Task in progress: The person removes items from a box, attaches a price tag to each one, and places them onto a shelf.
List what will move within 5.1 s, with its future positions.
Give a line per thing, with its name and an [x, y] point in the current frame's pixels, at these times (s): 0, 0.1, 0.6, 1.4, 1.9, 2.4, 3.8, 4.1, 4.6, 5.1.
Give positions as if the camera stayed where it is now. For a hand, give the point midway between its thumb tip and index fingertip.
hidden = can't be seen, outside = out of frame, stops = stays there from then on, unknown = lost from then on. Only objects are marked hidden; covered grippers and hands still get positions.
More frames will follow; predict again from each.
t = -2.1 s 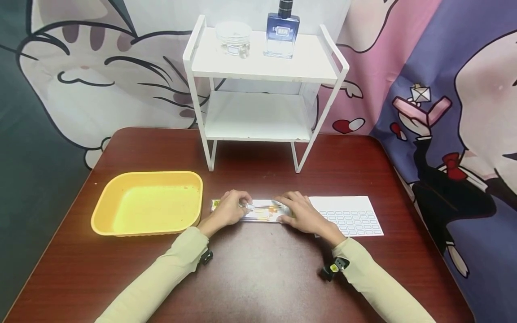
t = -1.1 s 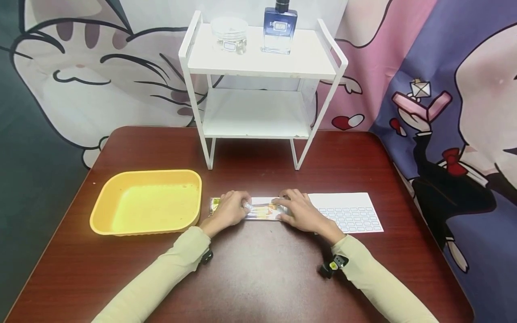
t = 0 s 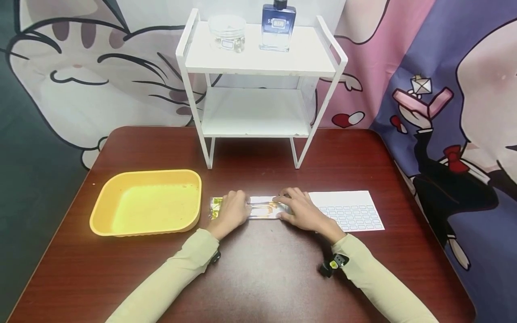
left hand: [247, 207] [246, 207] [245, 209] [247, 207] [242, 205] [243, 207] [242, 213] [242, 214] [242, 213] [242, 189]
right hand: [274, 208] [275, 208] [275, 208] [274, 208] [274, 208] [275, 207] [263, 205] [259, 209] [261, 216] [262, 215]

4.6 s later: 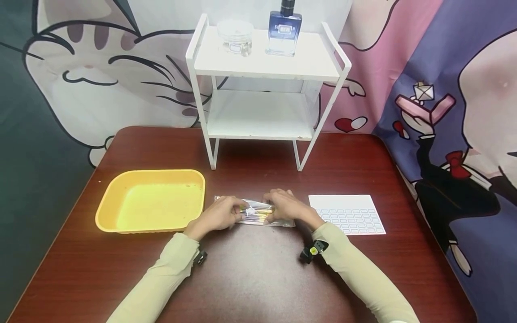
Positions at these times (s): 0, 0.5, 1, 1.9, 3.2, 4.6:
yellow and clear pack of paintbrushes: [258, 213] [258, 212] [257, 212] [261, 212] [265, 162] [257, 126]
left hand: [245, 214] [245, 189] [198, 116] [194, 101] stops
right hand: [264, 217] [264, 216] [263, 215] [264, 211] [268, 161] [264, 124]

